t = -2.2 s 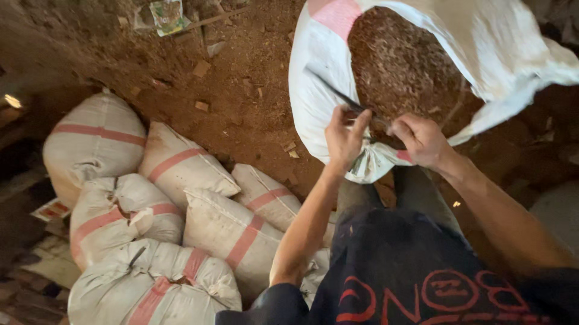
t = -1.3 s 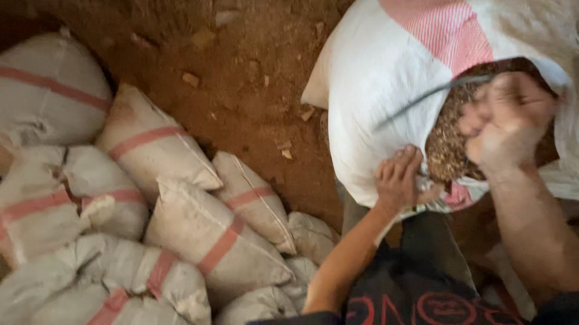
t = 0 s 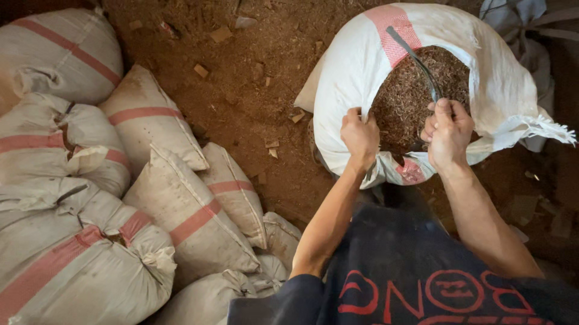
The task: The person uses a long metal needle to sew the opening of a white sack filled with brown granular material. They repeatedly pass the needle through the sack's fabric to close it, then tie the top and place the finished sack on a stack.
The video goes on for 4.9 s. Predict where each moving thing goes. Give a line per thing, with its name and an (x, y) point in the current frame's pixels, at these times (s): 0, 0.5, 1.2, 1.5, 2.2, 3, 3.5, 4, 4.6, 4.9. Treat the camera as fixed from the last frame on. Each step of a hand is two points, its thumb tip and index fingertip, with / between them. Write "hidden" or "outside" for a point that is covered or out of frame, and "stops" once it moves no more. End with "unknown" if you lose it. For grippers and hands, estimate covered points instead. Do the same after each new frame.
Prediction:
white woven sack with pink stripe: (421, 95) (427, 94) (427, 91) (424, 91) (411, 95) (421, 103) (418, 105) (411, 105) (409, 93) (413, 86)
long dark needle with cord: (421, 65) (376, 96) (405, 71) (400, 74) (385, 118) (375, 117) (367, 112) (356, 100) (377, 69) (363, 52)
left hand: (369, 111)/(359, 110) (367, 105)/(373, 108) (377, 108)/(383, 107) (378, 108)/(380, 109) (382, 129)/(379, 121) (363, 114)/(362, 114) (358, 117)/(351, 113) (350, 105)/(355, 106) (382, 79)/(388, 70) (402, 140)/(375, 100)
right hand: (442, 99)/(433, 109) (399, 125)/(393, 134) (408, 116)/(406, 117) (396, 109)/(398, 113) (378, 107)/(371, 112) (372, 116)/(368, 114) (382, 109)/(388, 111) (388, 109)/(386, 108) (386, 109)/(385, 109) (381, 73)/(381, 92)

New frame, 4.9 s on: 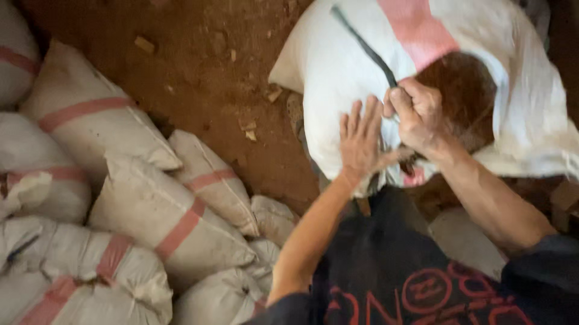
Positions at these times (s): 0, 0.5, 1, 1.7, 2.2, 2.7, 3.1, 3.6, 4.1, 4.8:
white woven sack with pink stripe: (425, 86) (396, 60) (408, 111) (440, 102) (438, 97) (428, 67) (419, 53) (442, 83) (453, 94) (436, 76)
long dark needle with cord: (371, 52) outside (445, 138) (476, 145) (502, 126) (427, 74) (430, 38) (472, 102) (467, 103) (462, 105)
left hand: (411, 150)/(379, 100) (411, 135)/(394, 101) (415, 175)/(399, 117) (425, 159)/(417, 142) (411, 110)/(407, 105) (407, 81)/(405, 68) (407, 48)/(402, 41) (409, 93)/(402, 96) (432, 120)/(401, 97) (407, 121)/(396, 115)
right hand: (396, 84)/(393, 103) outside (486, 123)/(488, 143) (495, 172)/(485, 183) (484, 148)/(474, 147) (420, 99)/(432, 86) (421, 64)/(429, 61) (472, 114)/(461, 114) (407, 108)/(397, 112) (456, 120)/(448, 140)

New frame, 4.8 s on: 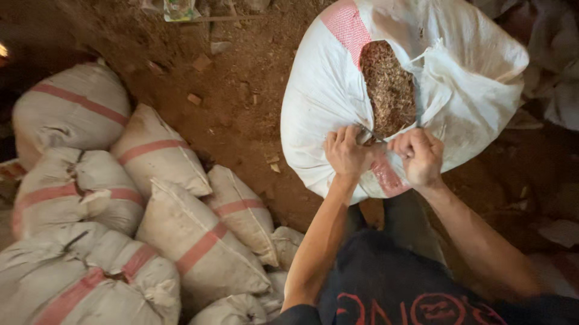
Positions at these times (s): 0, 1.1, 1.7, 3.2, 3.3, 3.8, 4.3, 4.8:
white woven sack with pink stripe: (394, 90) (389, 102) (398, 98) (389, 104) (389, 103) (389, 107) (392, 110) (390, 106)
long dark needle with cord: (418, 113) (480, 147) (463, 151) (441, 130) (439, 128) (438, 141) (451, 155) (436, 161)
left hand: (376, 136)/(360, 130) (415, 140)/(405, 132) (417, 142)/(402, 157) (412, 136)/(406, 144) (410, 137)/(404, 146) (411, 146)/(402, 147) (410, 174)/(420, 163) (423, 158)/(415, 139)
right hand: (416, 129)/(413, 150) (442, 156)/(427, 160) (431, 163)/(417, 167) (422, 158)/(420, 160) (419, 154)/(420, 154) (410, 150)/(406, 146) (422, 164)/(409, 156) (408, 164)/(404, 158)

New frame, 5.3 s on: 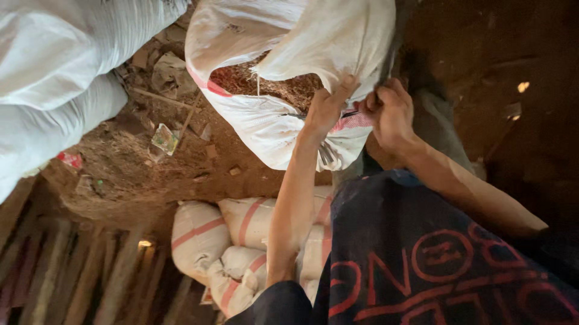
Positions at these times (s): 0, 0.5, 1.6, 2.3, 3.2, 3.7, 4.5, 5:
white woven sack with pink stripe: (289, 77) (294, 70) (305, 76) (303, 75) (297, 75) (304, 72) (273, 75) (280, 57)
long dark needle with cord: (389, 63) (349, 53) (376, 85) (378, 78) (374, 61) (306, 83) (254, 82) (243, 45)
left hand: (354, 81)/(351, 98) (340, 84)/(350, 94) (369, 113)/(364, 104) (339, 91)/(339, 79) (334, 93)/(339, 88) (294, 78)/(289, 74) (266, 91)/(258, 86) (323, 99)/(280, 100)
right hand: (380, 88)/(377, 87) (356, 92)/(357, 89) (377, 89)/(361, 88) (361, 92)/(342, 79) (347, 87)/(348, 79) (330, 75)/(338, 61) (298, 99)/(288, 87) (267, 61)/(277, 71)

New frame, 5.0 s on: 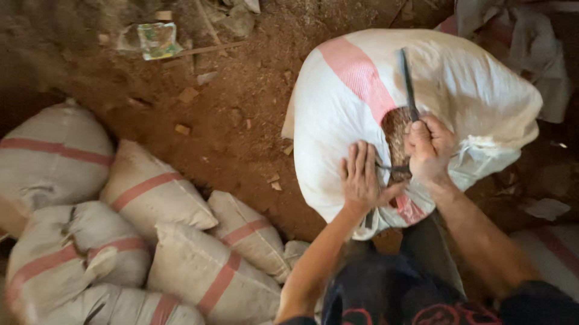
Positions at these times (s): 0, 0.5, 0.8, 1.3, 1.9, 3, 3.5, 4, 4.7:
white woven sack with pink stripe: (407, 122) (406, 116) (398, 123) (398, 129) (402, 117) (401, 117) (400, 118) (395, 122) (396, 121)
long dark needle with cord: (409, 90) (354, 104) (441, 70) (440, 102) (377, 90) (380, 96) (396, 105) (377, 104) (390, 94)
left hand: (405, 181)/(366, 146) (398, 182)/(387, 160) (404, 172)/(377, 149) (362, 123)/(360, 131) (371, 127)/(358, 134) (375, 135)/(365, 136) (368, 138)/(362, 125) (374, 148)/(365, 133) (377, 139)/(346, 124)
right hand: (415, 122)/(411, 134) (362, 99)/(362, 116) (435, 113)/(434, 129) (452, 138)/(452, 151) (397, 124)/(393, 136) (394, 129)/(389, 127) (402, 129)/(401, 130) (374, 127)/(371, 125) (398, 123)/(395, 115)

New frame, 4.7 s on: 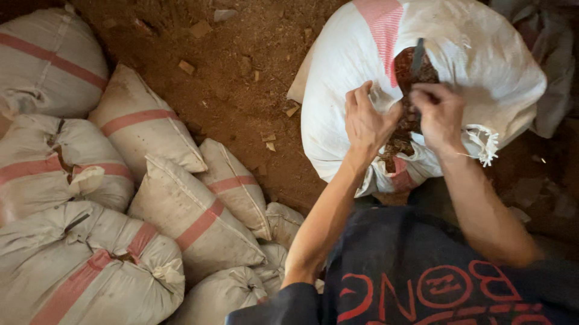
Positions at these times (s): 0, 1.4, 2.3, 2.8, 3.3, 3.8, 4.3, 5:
white woven sack with pink stripe: (416, 90) (412, 87) (418, 93) (419, 96) (419, 92) (418, 96) (420, 94) (412, 80)
long dark needle with cord: (415, 65) (385, 98) (367, 88) (373, 95) (370, 95) (375, 82) (363, 88) (372, 38)
left hand: (393, 106)/(368, 85) (389, 118)/(385, 103) (372, 89)/(364, 84) (367, 99)/(358, 90) (364, 103)/(365, 99) (386, 80)/(380, 78) (380, 73)/(382, 83) (420, 134)/(390, 97)
right hand: (415, 96)/(414, 89) (393, 99)/(382, 96) (387, 97)/(384, 89) (396, 92)/(392, 89) (398, 92)/(395, 89) (401, 93)/(395, 92) (404, 98)/(410, 84) (382, 49)/(378, 66)

